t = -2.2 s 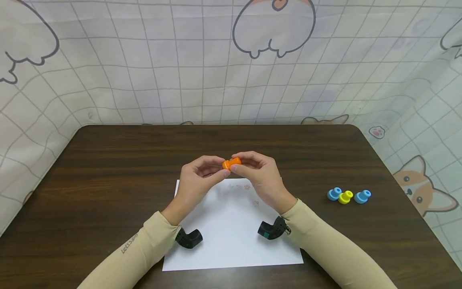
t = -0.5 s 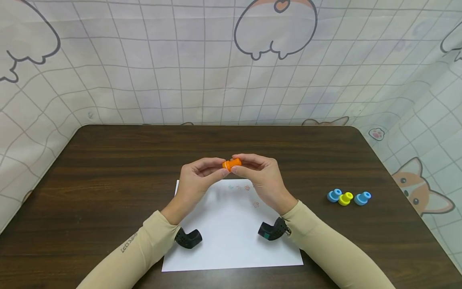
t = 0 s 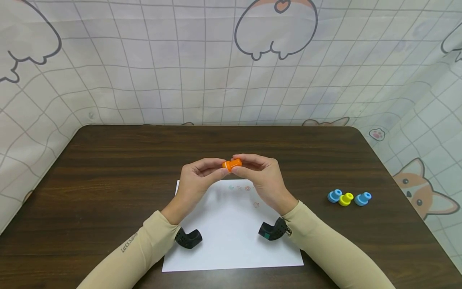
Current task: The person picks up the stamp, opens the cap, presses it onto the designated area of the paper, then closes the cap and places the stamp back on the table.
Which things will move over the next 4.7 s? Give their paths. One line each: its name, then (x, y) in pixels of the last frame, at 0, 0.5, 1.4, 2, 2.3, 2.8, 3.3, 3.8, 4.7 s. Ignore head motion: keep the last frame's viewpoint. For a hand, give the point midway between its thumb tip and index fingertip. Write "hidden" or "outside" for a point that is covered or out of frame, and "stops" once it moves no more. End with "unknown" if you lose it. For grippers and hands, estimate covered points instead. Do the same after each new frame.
orange stamp: (235, 164) (236, 163) (241, 169) (238, 176) (237, 178) (236, 185) (235, 193) (235, 199) (234, 202)
orange stamp cap: (225, 166) (224, 166) (212, 169) (207, 173) (204, 172) (205, 174) stops
left hand: (226, 167) (226, 166) (212, 167) (207, 170) (205, 169) (204, 171) stops
right hand: (232, 163) (234, 162) (239, 168) (237, 175) (236, 177) (234, 184) (233, 193) (233, 198) (232, 201)

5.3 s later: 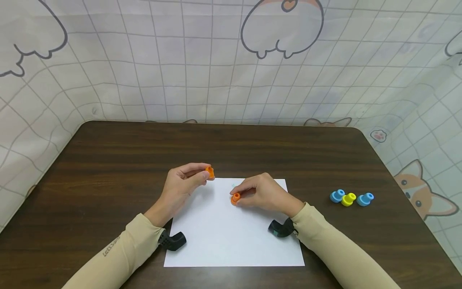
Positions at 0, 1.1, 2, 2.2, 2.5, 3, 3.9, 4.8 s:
orange stamp: (235, 197) (235, 198) (240, 179) (247, 169) (254, 164) (256, 167) (251, 173) (250, 172)
orange stamp cap: (210, 173) (209, 172) (206, 169) (208, 167) (216, 167) (232, 168) (240, 175) (242, 175)
left hand: (210, 170) (209, 168) (206, 166) (208, 165) (216, 165) (231, 166) (241, 175) (241, 176)
right hand: (233, 197) (232, 199) (239, 179) (245, 170) (252, 164) (255, 166) (249, 172) (247, 174)

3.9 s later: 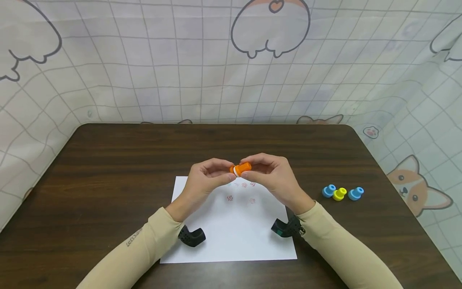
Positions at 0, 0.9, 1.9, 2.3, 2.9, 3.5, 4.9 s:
orange stamp: (243, 169) (243, 168) (255, 164) (271, 162) (289, 163) (297, 172) (304, 185)
orange stamp cap: (233, 171) (235, 172) (247, 166) (264, 165) (282, 166) (292, 176) (301, 189)
left hand: (233, 171) (234, 172) (229, 163) (216, 164) (205, 185) (199, 198) unknown
right hand: (241, 168) (239, 170) (252, 164) (267, 162) (284, 163) (292, 174) (299, 186)

